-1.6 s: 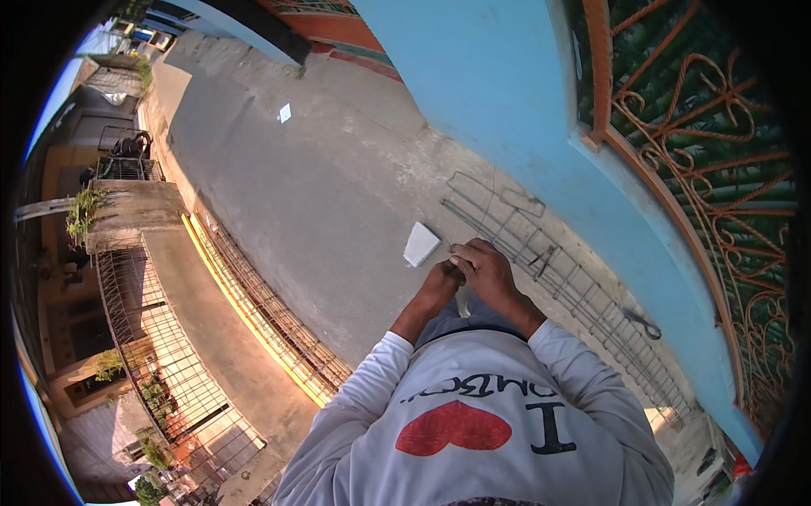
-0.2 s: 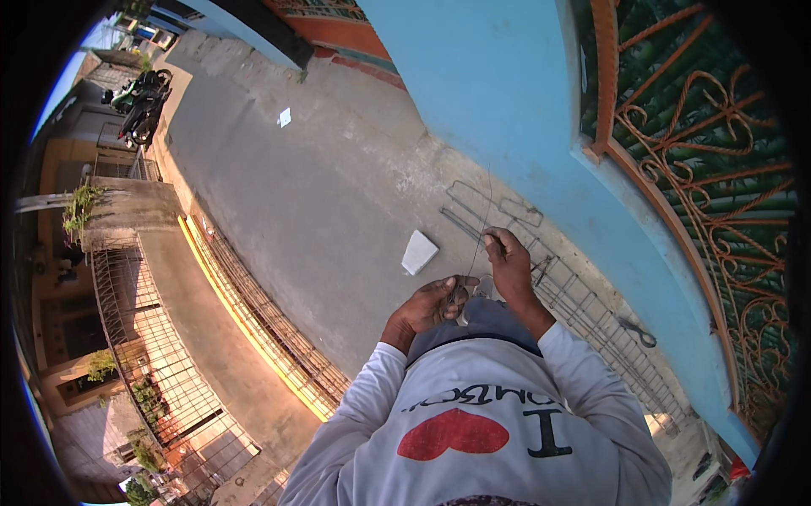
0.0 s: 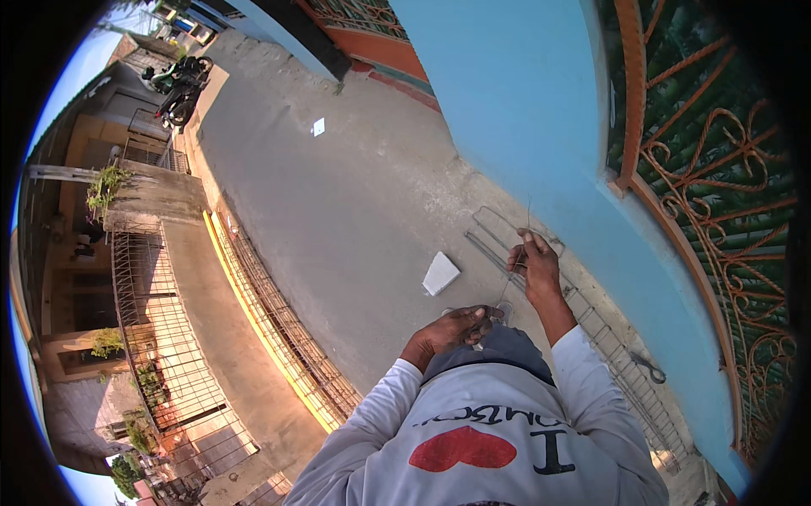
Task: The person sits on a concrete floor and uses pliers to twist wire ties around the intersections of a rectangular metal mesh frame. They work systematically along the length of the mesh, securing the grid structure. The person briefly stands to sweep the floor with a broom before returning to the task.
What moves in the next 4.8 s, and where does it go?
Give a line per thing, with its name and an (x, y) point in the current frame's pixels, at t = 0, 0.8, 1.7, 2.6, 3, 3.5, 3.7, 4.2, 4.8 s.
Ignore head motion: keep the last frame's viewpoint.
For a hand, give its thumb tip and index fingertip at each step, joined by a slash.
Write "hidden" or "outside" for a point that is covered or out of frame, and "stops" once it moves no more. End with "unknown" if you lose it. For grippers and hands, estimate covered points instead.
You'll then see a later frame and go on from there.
thin tie wire strands: (517, 263) (482, 258) (506, 329) (494, 385) (466, 384) (431, 400) (444, 408) (458, 414) (429, 386)
left hand: (483, 310)/(498, 315) (458, 306)/(465, 296) (380, 276)/(381, 276) (406, 271)/(408, 273) (390, 270)/(391, 272) (399, 231)/(399, 231) (409, 234)/(408, 235) (413, 275)/(413, 275) (394, 265)/(387, 256)
right hand: (529, 234)/(519, 232) (507, 214)/(492, 226) (504, 338)/(502, 336) (489, 389)/(488, 382) (462, 392)/(461, 383) (422, 409)/(423, 400) (435, 416)/(437, 406) (450, 420)/(451, 414) (398, 364)/(402, 362)

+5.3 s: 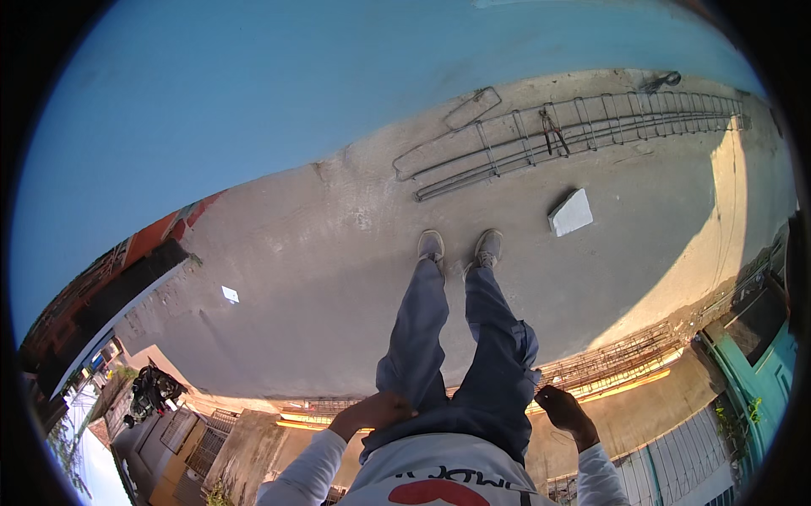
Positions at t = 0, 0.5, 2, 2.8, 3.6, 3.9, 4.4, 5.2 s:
thin tie wire strands: (537, 392) (414, 257) (352, 170) (360, 136) (370, 143) (368, 147) (356, 146) (394, 157)
rectangular steel stirrup: (471, 108) (471, 108) (461, 105) (393, 173) (390, 184) (390, 183) (402, 157) (416, 168)
left hand: (416, 413)/(408, 414) (422, 256)/(431, 254) (361, 168)/(356, 170) (375, 137)/(367, 135) (383, 154)/(379, 155) (375, 157)/(372, 159) (370, 157)/(369, 146) (406, 181)/(409, 170)
right hand: (543, 397)/(541, 395) (438, 269)/(433, 259) (437, 106)/(442, 100) (393, 196)/(395, 173) (400, 209)/(396, 188) (405, 203)/(399, 191) (424, 175)/(422, 169) (428, 152)/(425, 157)

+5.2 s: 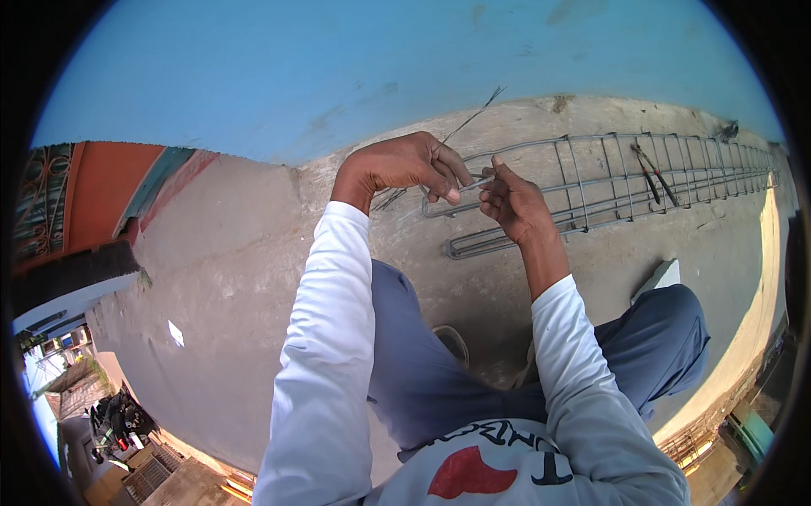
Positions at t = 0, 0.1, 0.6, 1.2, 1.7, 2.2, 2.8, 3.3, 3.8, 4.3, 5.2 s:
thin tie wire strands: (437, 147) (438, 152) (367, 119) (408, 158) (437, 161) (438, 162) (448, 157) (452, 146) (486, 135) stops
rectangular steel stirrup: (471, 185) (474, 191) (441, 190) (450, 206) (456, 215) (452, 216) (468, 208) (474, 206) (502, 196) stops
left hand: (455, 199)/(462, 183) (458, 208)/(467, 191) (396, 137)/(387, 142) (430, 167)/(419, 169) (447, 172)/(433, 174) (447, 176)/(436, 175) (465, 171)/(455, 163) (474, 163)/(452, 164) (503, 152)/(487, 150) (502, 150)/(491, 150) (505, 150)/(496, 151)
right hand: (496, 161)/(483, 173) (486, 164)/(480, 175) (447, 215)/(444, 207) (450, 230)/(449, 224) (459, 242)/(460, 234) (464, 254)/(469, 242) (475, 249)/(476, 243) (492, 240)/(494, 233) (519, 231)/(519, 223) stops

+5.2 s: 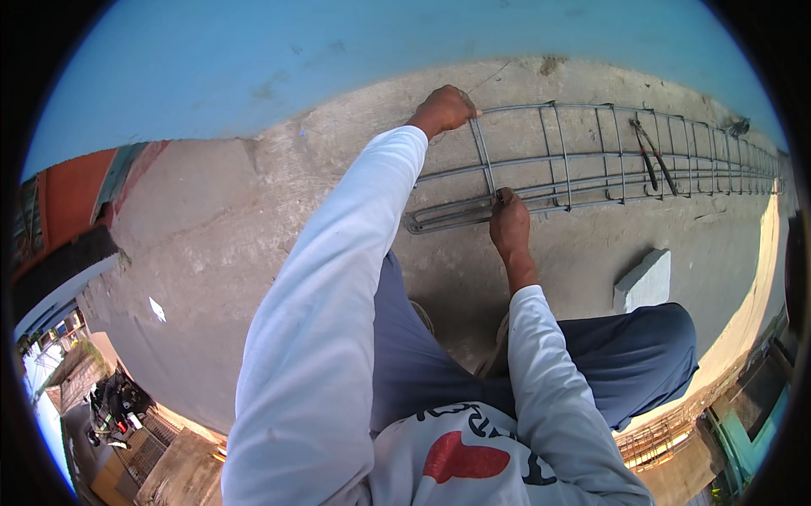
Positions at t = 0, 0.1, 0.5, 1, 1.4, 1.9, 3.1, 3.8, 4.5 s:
thin tie wire strands: (465, 94) (465, 94) (466, 89) (373, 126) (455, 116) (533, 157) (487, 142) (483, 127) (487, 122)
rectangular steel stirrup: (483, 159) (485, 158) (484, 168) (496, 193) (496, 193) (496, 193) (490, 173) stops
left hand: (481, 114)/(472, 114) (481, 116)/(470, 112) (478, 92)/(459, 110) (393, 113)/(379, 139) (464, 150)/(460, 173) (516, 135)/(512, 156) (479, 120)/(474, 114) (482, 121)/(480, 110) (486, 108)/(485, 106)
right hand: (498, 201)/(500, 193) (497, 201)/(500, 192) (510, 151)/(513, 145) (458, 159)/(455, 155) (475, 104)/(460, 95) (584, 114)/(568, 105) (489, 127)/(486, 127) (486, 117)/(486, 130) (484, 118)/(491, 134)

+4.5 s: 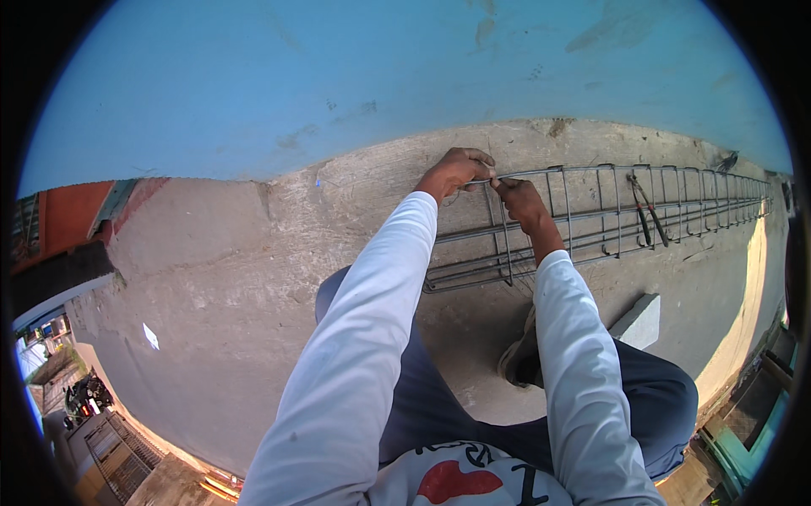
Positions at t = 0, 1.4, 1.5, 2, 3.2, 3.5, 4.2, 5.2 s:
thin tie wire strands: (495, 183) (492, 186) (492, 186) (475, 186) (488, 179) (493, 174) hidden (483, 154)
left hand: (496, 170)/(494, 167) (482, 184)/(489, 186) (482, 183)/(490, 186) (464, 200)/(455, 194) (486, 174)/(478, 159) (486, 172)/(489, 162) (499, 177)/(493, 171) (493, 176)/(483, 168)
right hand: (493, 180)/(498, 194) (492, 176)/(498, 185) (492, 175)/(497, 184) (487, 174)/(495, 183) (488, 182)/(496, 186) (492, 180)/(501, 184) (506, 180)/(510, 187) (490, 151)/(488, 152)

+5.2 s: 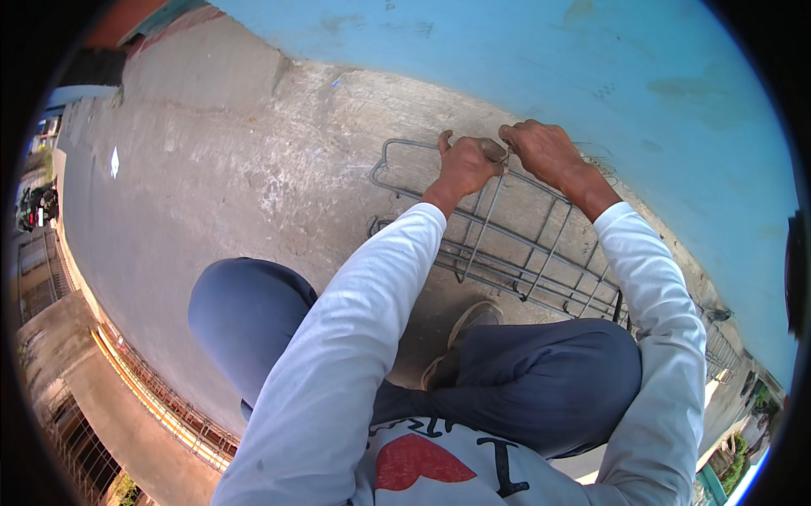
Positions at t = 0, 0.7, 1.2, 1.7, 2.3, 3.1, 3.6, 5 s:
thin tie wire strands: (509, 145) (515, 159) (506, 150) (540, 150) stops
red-handled pliers: (618, 305) (618, 305) (618, 305) (618, 305) (618, 305) (624, 281) (603, 270) (547, 159)
left hand: (506, 171)/(501, 160) (505, 165)/(493, 143) (507, 175)/(497, 155) (507, 175)/(494, 159) (498, 171)/(487, 153) (501, 173)/(487, 148) (505, 172)/(493, 157) (516, 146)/(503, 148)
right hand: (518, 145)/(515, 146) (523, 167)/(526, 167) (512, 153)/(513, 155) (560, 240)/(551, 240) (584, 357)/(589, 365) (611, 304)/(629, 292) (594, 299)/(590, 297) (589, 164)/(557, 143)

